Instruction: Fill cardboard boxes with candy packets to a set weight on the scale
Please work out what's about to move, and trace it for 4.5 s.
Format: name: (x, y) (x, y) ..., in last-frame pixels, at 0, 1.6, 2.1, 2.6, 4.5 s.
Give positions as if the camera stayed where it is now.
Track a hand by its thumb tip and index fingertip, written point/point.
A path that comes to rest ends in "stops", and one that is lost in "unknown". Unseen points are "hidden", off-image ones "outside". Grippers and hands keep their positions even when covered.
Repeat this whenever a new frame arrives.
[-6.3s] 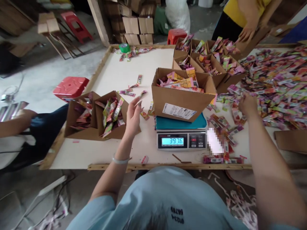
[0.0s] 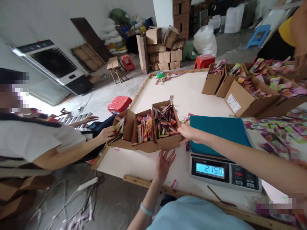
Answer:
open cardboard box of candy: (166, 125) (139, 125) stops
labelled cardboard box of candy: (248, 98) (294, 117) (237, 117) (239, 125) (239, 125)
right hand: (173, 132)/(169, 127) outside (261, 126)/(260, 116) (306, 160)/outside (288, 119)/(299, 116)

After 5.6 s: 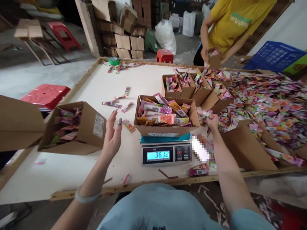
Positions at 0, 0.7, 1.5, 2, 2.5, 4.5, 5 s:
handful of pink candy packets: (207, 117) (161, 92) hidden hidden hidden hidden hidden
pink and green candy packet: hidden hidden hidden hidden hidden (211, 117) (179, 86)
left hand: (121, 123)/(118, 110) (125, 121)/(115, 92) (122, 125)/(117, 104) (116, 126)/(112, 112) (106, 125)/(101, 113) (117, 130)/(120, 120) (112, 132)/(115, 124)
right hand: (207, 117)/(210, 114) (164, 102)/(152, 88) (221, 99)/(214, 82) unknown

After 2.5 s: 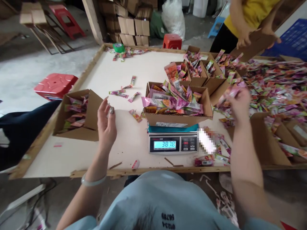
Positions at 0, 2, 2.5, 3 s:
pink and green candy packet: hidden (221, 107) (194, 67) (198, 59)
left hand: (114, 111)/(108, 100) (125, 116)/(128, 107) (120, 119)/(123, 110) (119, 120)/(121, 112)
right hand: (224, 90)/(226, 86) (209, 106)/(212, 110) (201, 76)/(193, 69) (194, 77)/(200, 81)

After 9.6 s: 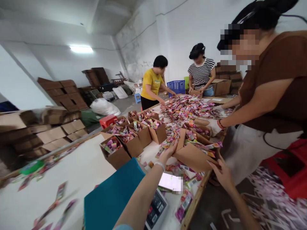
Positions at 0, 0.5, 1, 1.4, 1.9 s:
cardboard box of candy with open flaps: (197, 150) (119, 185) (123, 186) stops
pale pink candy packet: hidden hidden hidden (171, 152) (167, 143)

